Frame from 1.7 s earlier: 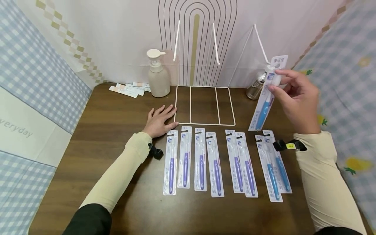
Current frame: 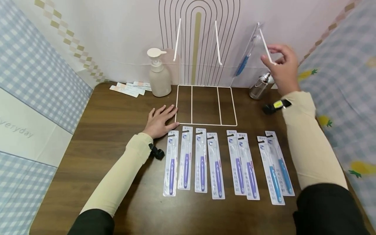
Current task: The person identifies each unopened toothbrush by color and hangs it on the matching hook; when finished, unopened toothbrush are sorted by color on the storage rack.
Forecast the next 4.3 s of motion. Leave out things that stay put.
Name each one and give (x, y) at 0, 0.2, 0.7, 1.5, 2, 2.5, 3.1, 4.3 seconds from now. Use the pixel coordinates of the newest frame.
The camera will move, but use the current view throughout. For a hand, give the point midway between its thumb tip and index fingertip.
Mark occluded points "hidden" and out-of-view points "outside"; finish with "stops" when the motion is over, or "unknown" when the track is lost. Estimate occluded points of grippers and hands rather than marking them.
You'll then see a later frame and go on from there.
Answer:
packaged blue toothbrush: (281, 163) (281, 163) (281, 163) (283, 151) (282, 111) (268, 94) (253, 74) (248, 56)
right hand: (264, 53) (276, 83) (277, 135) (282, 132) (286, 94) (273, 79) (257, 58) (265, 95)

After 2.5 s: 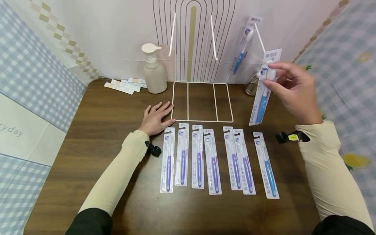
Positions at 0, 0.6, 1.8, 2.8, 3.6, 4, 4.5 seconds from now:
packaged blue toothbrush: (264, 89) (249, 69) (244, 52) stops
packaged blue toothbrush: (266, 164) (266, 164) (266, 164) (270, 159) (265, 90) (256, 82) (248, 60)
right hand: (269, 75) (253, 54) (261, 91) (265, 138) (268, 75) (260, 66) (251, 43)

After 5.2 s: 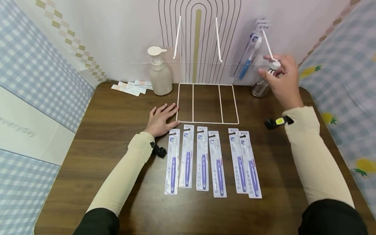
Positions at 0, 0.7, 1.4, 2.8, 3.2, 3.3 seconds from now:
packaged purple toothbrush: (250, 164) (250, 164) (253, 158) (213, 71) (212, 54) (213, 52)
right hand: (261, 65) (247, 144) (252, 137) (217, 56) (215, 38) (215, 36)

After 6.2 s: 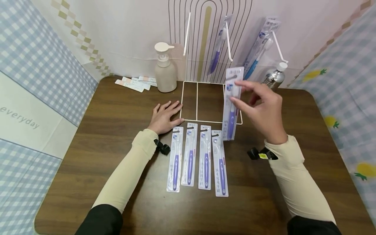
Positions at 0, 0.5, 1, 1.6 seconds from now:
packaged purple toothbrush: (232, 105) (225, 89) (221, 73) hidden
right hand: (235, 92) (228, 75) (225, 58) unknown

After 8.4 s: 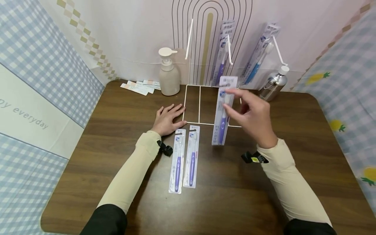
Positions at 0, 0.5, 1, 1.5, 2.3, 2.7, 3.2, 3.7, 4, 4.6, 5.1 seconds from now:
packaged purple toothbrush: (224, 112) (225, 92) (223, 71) (222, 64) (222, 61) (222, 61) (222, 61) (222, 61) (222, 61) (222, 61) hidden
packaged purple toothbrush: (192, 157) (192, 157) (192, 157) (192, 157) (192, 157) (192, 157) (193, 158) (201, 154) (208, 134) (226, 91) (223, 75)
right hand: (226, 100) (228, 77) (225, 58) (225, 50) (200, 127) (196, 138) (196, 137) (200, 133) (210, 117) (230, 76) (228, 62)

